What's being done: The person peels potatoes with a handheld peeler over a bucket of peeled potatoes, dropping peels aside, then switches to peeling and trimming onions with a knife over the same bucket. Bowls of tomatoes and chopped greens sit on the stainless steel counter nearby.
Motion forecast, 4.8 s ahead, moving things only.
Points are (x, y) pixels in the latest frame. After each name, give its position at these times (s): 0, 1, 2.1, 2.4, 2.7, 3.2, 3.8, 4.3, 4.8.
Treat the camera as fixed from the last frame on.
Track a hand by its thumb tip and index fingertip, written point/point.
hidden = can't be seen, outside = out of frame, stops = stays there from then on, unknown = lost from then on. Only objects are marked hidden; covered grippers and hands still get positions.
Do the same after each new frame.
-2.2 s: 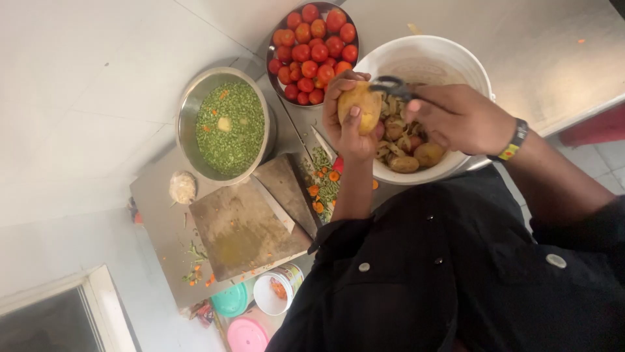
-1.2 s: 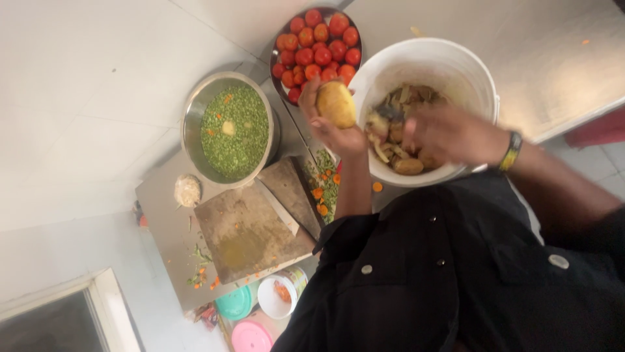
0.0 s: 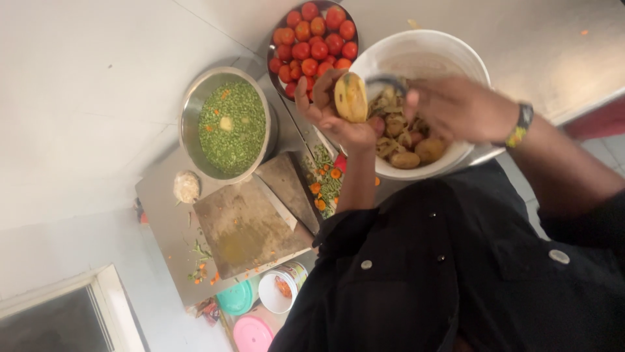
black Y-shaped peeler: (396, 85) (395, 84) (408, 94) (388, 104) (395, 104) (390, 98) (380, 96) (412, 106) (429, 103)
oval yellow-brown potato: (352, 97) (354, 94) (352, 95) (341, 97) (340, 99) (337, 102) (339, 97) (323, 84) (347, 96)
left hand: (324, 119)/(304, 77) (358, 82)/(353, 77) (340, 88)/(337, 71) (322, 87)/(326, 83) (323, 94)/(318, 84) (325, 95)/(317, 90) (307, 101)/(309, 81) (306, 95)/(316, 78) (323, 97)/(337, 78)
right hand: (406, 96)/(411, 124) (404, 100)/(415, 113) (415, 107)/(419, 129) (397, 124)/(403, 127) (404, 115)/(409, 126) (402, 112)/(412, 125) (391, 111)/(397, 118) (419, 115)/(422, 133) (435, 113)/(440, 134)

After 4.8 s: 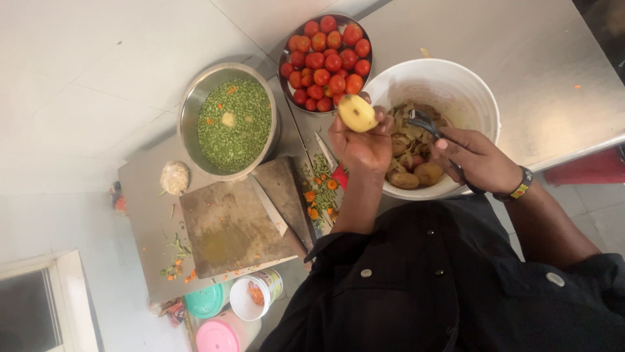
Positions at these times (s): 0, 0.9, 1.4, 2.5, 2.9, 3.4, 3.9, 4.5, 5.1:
black Y-shaped peeler: (434, 130) (394, 116) (391, 117) (384, 137) (367, 148) (370, 143) (378, 131) (454, 124) (476, 113)
oval yellow-brown potato: (357, 112) (364, 122) (357, 123) (335, 124) (336, 118) (338, 111) (343, 119) (241, 125) (261, 126)
large round brown potato: (429, 173) (429, 173) (429, 173) (429, 173) (429, 173) (429, 173) (429, 173) (429, 173) (431, 158)
left hand: (334, 109)/(350, 93) (345, 106)/(352, 105) (344, 109)/(344, 105) (297, 131)/(322, 112) (300, 120)/(322, 107) (303, 116)/(322, 107) (329, 120)/(332, 108) (221, 99)/(224, 104) (425, 179)/(433, 174)
right hand: (439, 141)/(440, 161) (404, 127)/(414, 150) (401, 127)/(410, 145) (393, 147)/(385, 160) (375, 158)/(384, 171) (378, 158)/(376, 167) (382, 144)/(388, 151) (454, 135)/(455, 149) (470, 123)/(468, 138)

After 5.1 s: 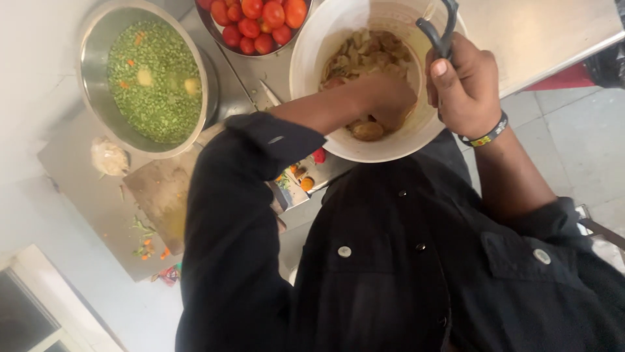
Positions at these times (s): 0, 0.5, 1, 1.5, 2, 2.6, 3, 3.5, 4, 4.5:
black Y-shaped peeler: (441, 45) (456, 28) (401, 61) (377, 74) (346, 97) (340, 97) (349, 50) (339, 94) (346, 66) (346, 60)
large round brown potato: (394, 99) (395, 84) (333, 62) (318, 63) (298, 62) (284, 50) (299, 62) (293, 56) (291, 63) (293, 63)
left hand: (390, 119)/(397, 111) (381, 106)/(404, 56) (326, 77)/(333, 30) (290, 56)/(299, 26) (279, 58)/(275, 38) (280, 54)/(256, 29) (273, 51)/(278, 26) (265, 60)/(264, 40) (287, 57)/(262, 38) (265, 71)/(262, 38)
right hand: (435, 62)/(433, 75) (453, 54)/(437, 64) (413, 68)/(396, 87) (389, 83)/(381, 106) (360, 105)/(359, 126) (354, 105)/(352, 115) (368, 56)/(372, 85) (352, 101)/(357, 118) (357, 80)/(359, 103) (357, 75)/(352, 98)

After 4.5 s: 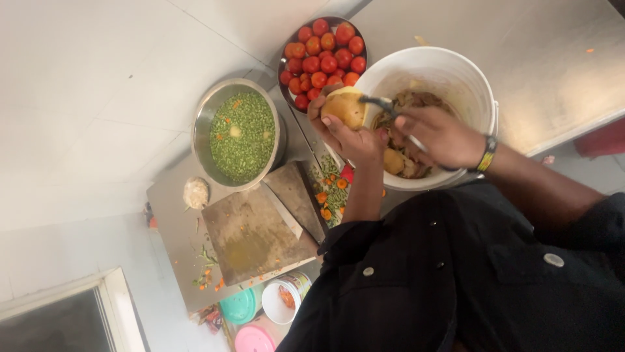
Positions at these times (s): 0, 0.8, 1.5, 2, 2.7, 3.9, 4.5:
black Y-shaped peeler: (390, 110) (417, 112) (379, 143) (377, 131) (374, 139) (399, 104) (402, 96)
large round brown potato: (345, 110) (346, 105) (339, 112) (339, 110) (337, 108) (362, 109) (358, 105)
left hand: (323, 117)/(323, 95) (314, 121)/(330, 88) (320, 124)/(322, 100) (327, 119)/(320, 94) (337, 110)/(321, 89) (356, 110)/(346, 87) (350, 103)/(341, 78)
right hand: (400, 121)/(396, 142) (426, 115)/(423, 143) (390, 153)/(395, 174) (384, 136)/(384, 158) (384, 145)/(387, 169) (413, 111)/(418, 135) (414, 104)/(418, 130)

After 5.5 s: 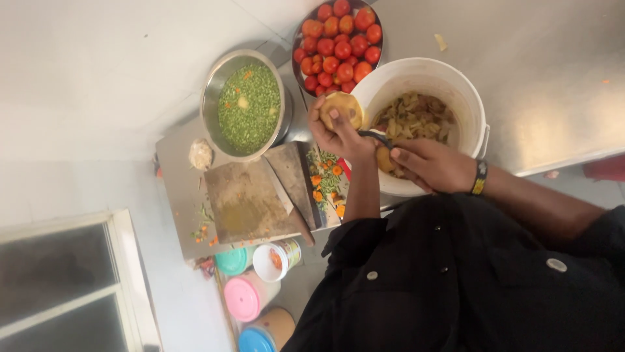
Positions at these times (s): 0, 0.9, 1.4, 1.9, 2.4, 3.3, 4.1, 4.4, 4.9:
black Y-shaped peeler: (384, 142) (407, 116) (392, 153) (397, 107) (402, 105) (387, 104) (395, 103) (372, 139) (377, 115)
large round brown potato: (342, 112) (367, 126) (356, 120) (363, 112) (356, 111) (352, 109) (352, 111) (340, 108) (342, 108)
left hand: (331, 110)/(322, 97) (365, 128)/(370, 102) (337, 120)/(338, 103) (342, 107)/(349, 87) (336, 108)/(344, 88) (344, 108)/(338, 87) (328, 108)/(346, 85) (317, 116)/(336, 89) (339, 124)/(335, 83)
right hand: (395, 149)/(397, 166) (420, 122)/(426, 148) (402, 164)/(409, 185) (411, 120)/(416, 142) (415, 113)/(415, 140) (397, 111)/(402, 135) (405, 116)/(408, 138) (379, 151)/(378, 160) (380, 134)/(386, 147)

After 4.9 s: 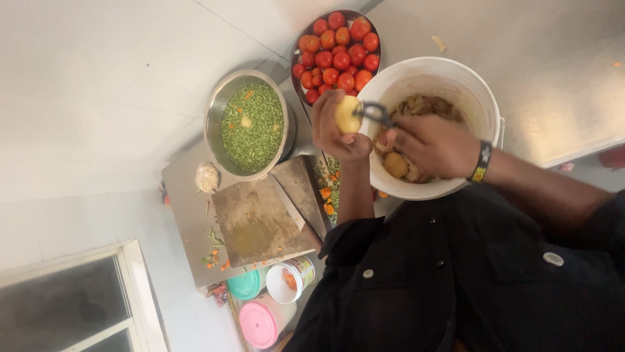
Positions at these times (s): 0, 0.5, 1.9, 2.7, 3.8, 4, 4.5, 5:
black Y-shaped peeler: (385, 119) (403, 108) (392, 121) (389, 124) (478, 93) (481, 107) stops
large round brown potato: (349, 114) (343, 125) (354, 116) (348, 123) (273, 127) (243, 117) (270, 98) (270, 98)
small brown potato: (395, 164) (395, 164) (395, 164) (395, 164) (395, 164) (395, 164) (402, 165) (408, 165)
left hand: (348, 130)/(339, 90) (305, 131)/(329, 105) (338, 111)/(341, 102) (341, 109)/(336, 107) (249, 118)/(250, 111) (223, 98)/(208, 103) (427, 178)/(423, 174) (399, 181)/(415, 169)
right hand: (390, 138)/(397, 151) (412, 116)/(422, 145) (396, 131)/(408, 151) (397, 131)/(409, 149) (480, 111)/(471, 127) (486, 119)/(474, 132) (488, 122)/(477, 134) (485, 116)/(474, 133)

